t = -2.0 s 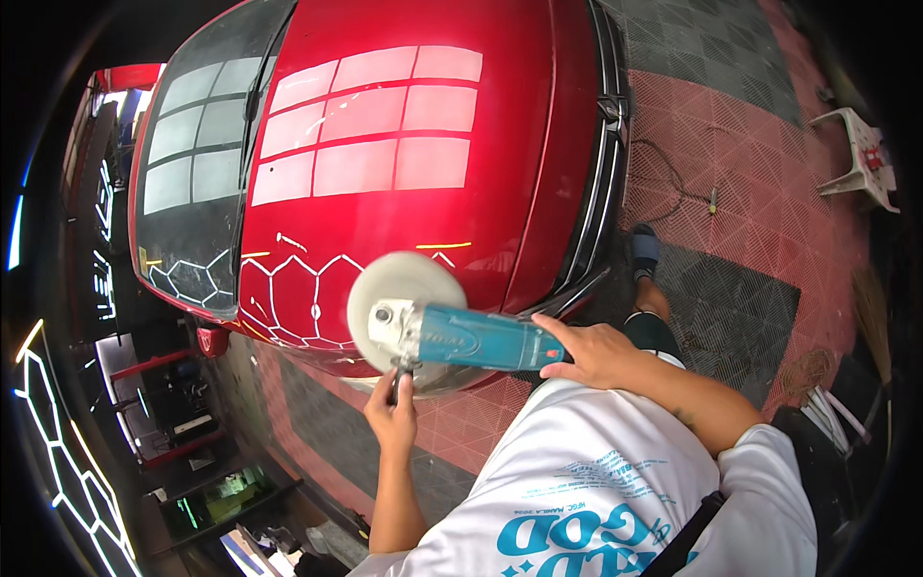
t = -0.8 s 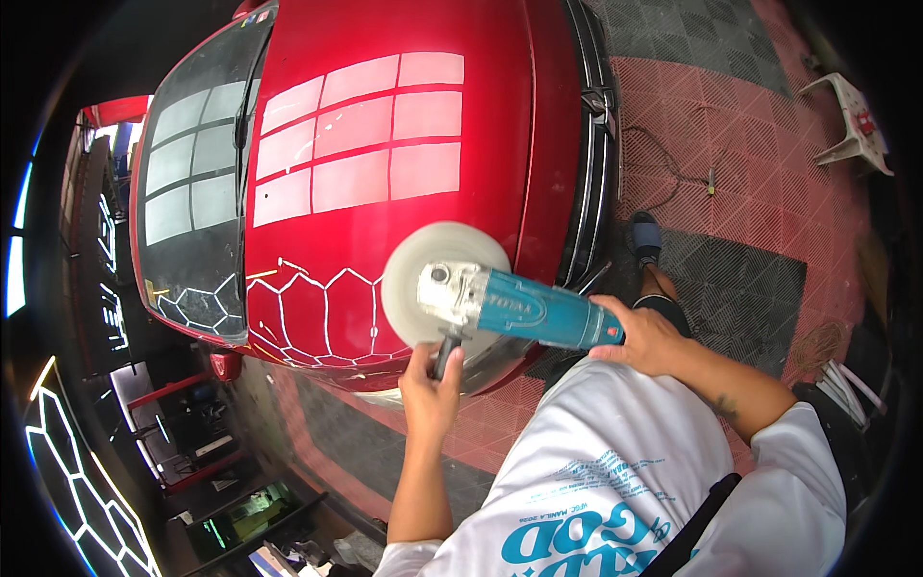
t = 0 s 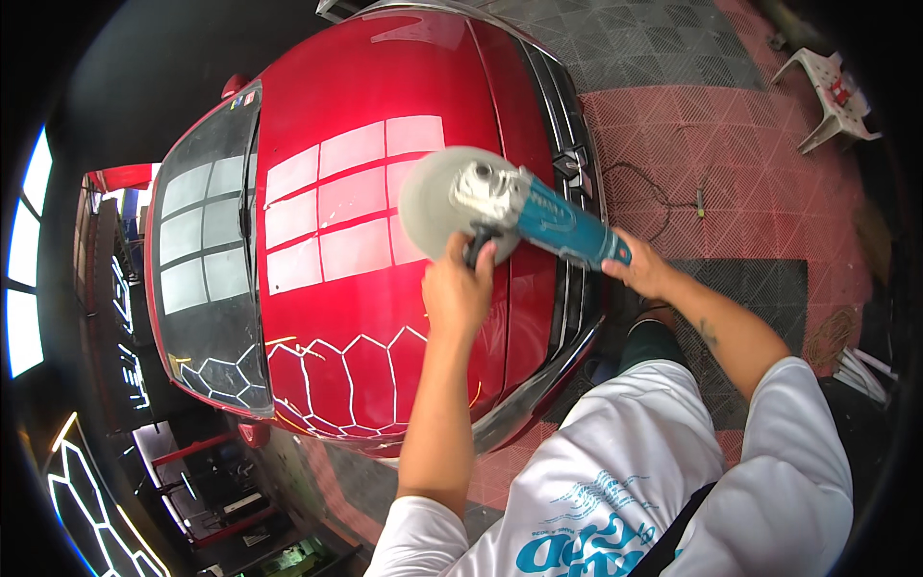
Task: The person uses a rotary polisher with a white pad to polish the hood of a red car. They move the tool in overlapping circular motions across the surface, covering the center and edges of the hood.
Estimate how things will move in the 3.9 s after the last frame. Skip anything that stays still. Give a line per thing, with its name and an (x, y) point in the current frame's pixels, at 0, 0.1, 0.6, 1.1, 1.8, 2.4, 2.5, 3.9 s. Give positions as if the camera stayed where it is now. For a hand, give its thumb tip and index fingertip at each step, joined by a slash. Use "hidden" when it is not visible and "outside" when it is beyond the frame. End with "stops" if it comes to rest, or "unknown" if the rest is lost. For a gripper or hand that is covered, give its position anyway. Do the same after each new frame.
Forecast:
teal rotary polisher with white pad: (534, 209) (528, 169) (536, 330) (428, 389) (412, 333) (420, 345) (427, 297) (504, 321)
left hand: (492, 246)/(469, 244) (485, 199)/(459, 200) (496, 385)/(480, 380) (401, 421)/(400, 420) (376, 362)/(377, 369) (392, 407)/(392, 406) (399, 335)/(397, 335) (461, 369)/(446, 359)
right hand: (600, 267)/(604, 235) (597, 223)/(600, 205) (618, 368)/(618, 316) (524, 429)/(520, 372) (511, 389)/(515, 333) (510, 407)/(504, 349) (537, 348)/(537, 289) (590, 364)/(599, 306)

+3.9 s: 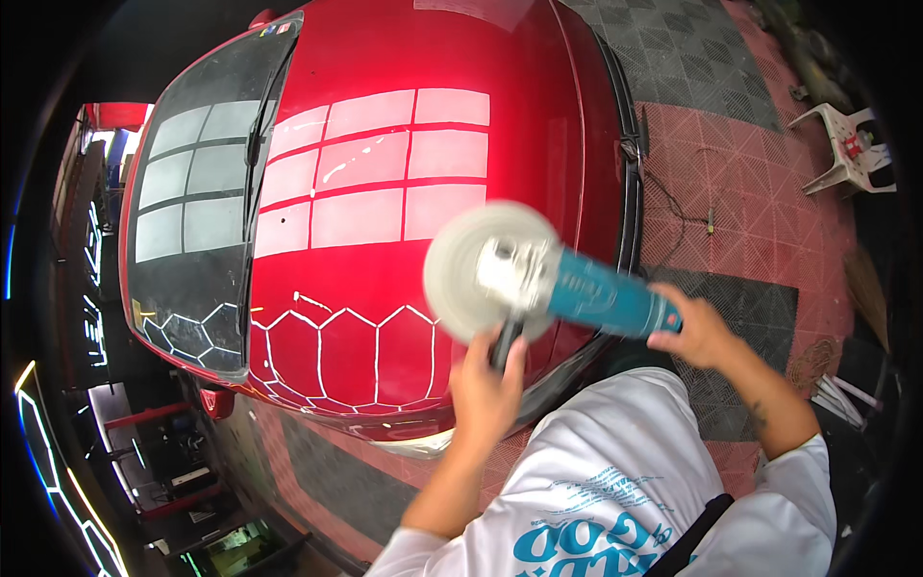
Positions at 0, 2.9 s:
teal rotary polisher with white pad: (571, 286) (301, 449)
left hand: (524, 333)/(502, 323) (289, 461)/(286, 451)
right hand: (651, 338)/(657, 283) (364, 510)/(372, 466)

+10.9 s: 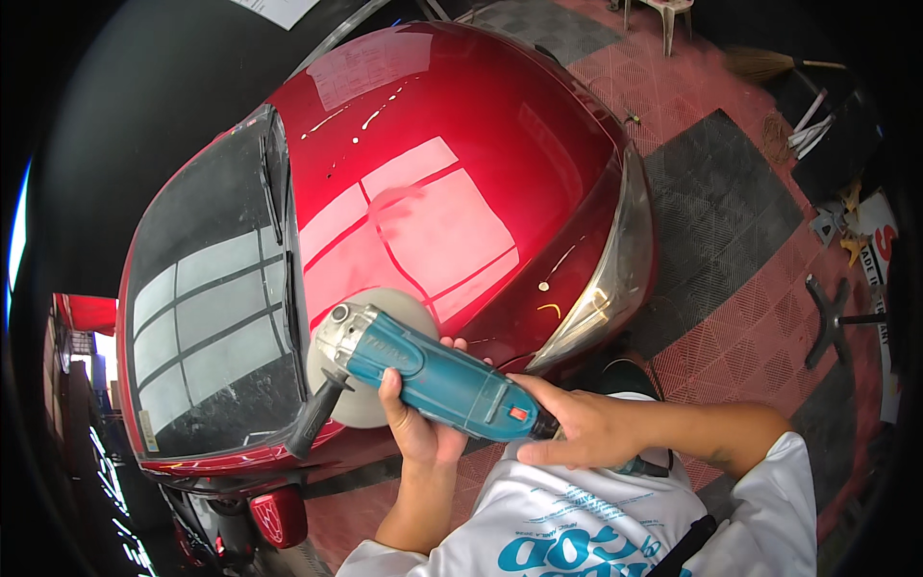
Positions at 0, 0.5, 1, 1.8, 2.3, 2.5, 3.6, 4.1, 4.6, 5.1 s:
teal rotary polisher with white pad: (398, 358) (614, 241) (384, 428) (443, 182) (415, 276) (528, 180) (374, 318) (557, 186) (464, 253) (422, 338)
left hand: (385, 371)/(450, 339) (635, 239)/(656, 251) (382, 446)/(424, 400) (440, 177)/(477, 177) (412, 292)/(462, 267) (533, 179)/(558, 183) (362, 338)/(417, 301) (562, 188)/(587, 190) (467, 264)/(503, 248) (423, 352)/(474, 311)
right hand: (527, 447)/(518, 378) (689, 394)/(688, 328) (537, 496)/(519, 413) (547, 278)/(536, 228) (558, 373)/(543, 293) (632, 295)/(622, 239) (504, 404)/(491, 331) (650, 290)/(645, 252) (624, 318)/(593, 290) (594, 386)/(562, 326)

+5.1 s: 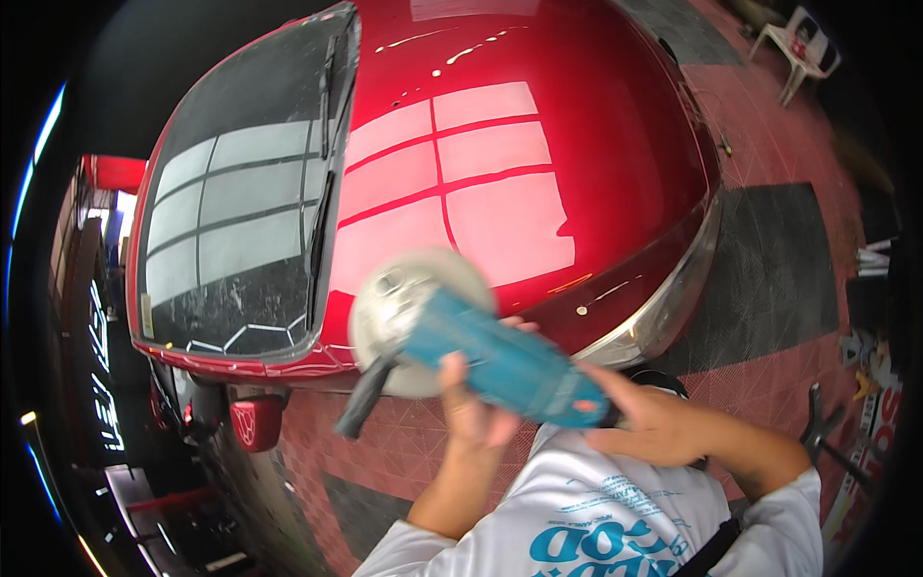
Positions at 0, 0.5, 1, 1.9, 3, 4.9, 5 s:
teal rotary polisher with white pad: (448, 333) (574, 303) (401, 405) (379, 410) (676, 107) (579, 63) (574, 49)
left hand: (446, 356)/(508, 317) (585, 326)/(618, 317) (398, 435)/(451, 394) (382, 444)/(420, 401) (689, 106)/(696, 116) (594, 60)/(595, 62) (590, 45)/(588, 47)
right hand: (590, 445)/(586, 364) (641, 445)/(648, 400) (501, 495)/(518, 437) (467, 485)/(488, 435) (756, 167)/(742, 192) unknown

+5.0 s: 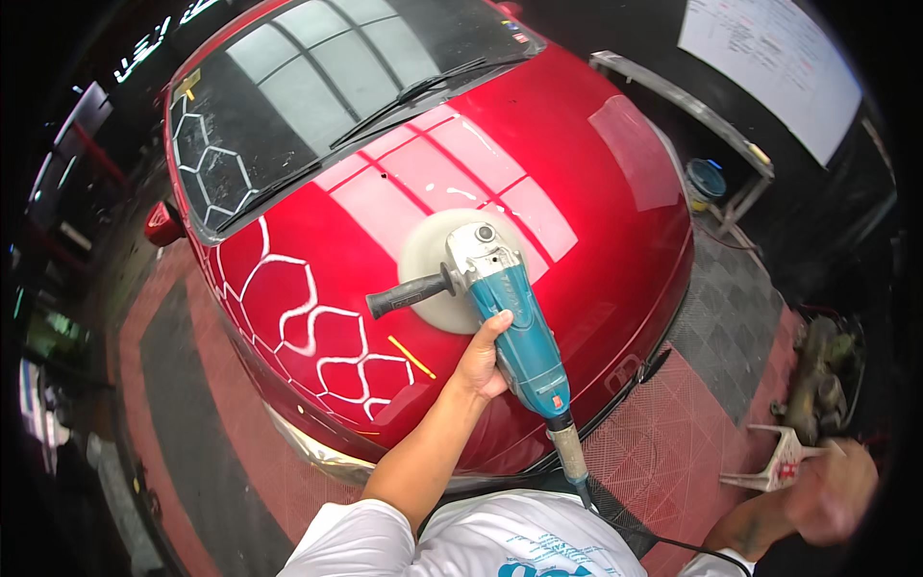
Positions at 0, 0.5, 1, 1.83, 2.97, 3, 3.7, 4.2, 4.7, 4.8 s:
teal rotary polisher with white pad: (503, 299) (510, 277) (390, 278) (484, 172) (397, 162) (412, 151) (421, 133) (310, 233) (467, 128) (483, 119)
left hand: (505, 313)/(530, 307) (513, 289)/(540, 290) (384, 289)/(426, 277) (492, 173)/(513, 184) (392, 162)/(427, 162) (408, 152)/(439, 153) (418, 129)/(446, 129) (291, 250)/(331, 225) (469, 130)/(493, 137) (484, 115)/(502, 126)
right hand: (822, 475)/(822, 439) (547, 406)/(551, 379) (451, 391)/(469, 365) (525, 268)/(534, 269) (465, 196)/(473, 217) (479, 187)/(485, 208) (494, 151)/(501, 178) (383, 310)/(387, 255) (517, 203)/(526, 182) (523, 188)/(530, 171)

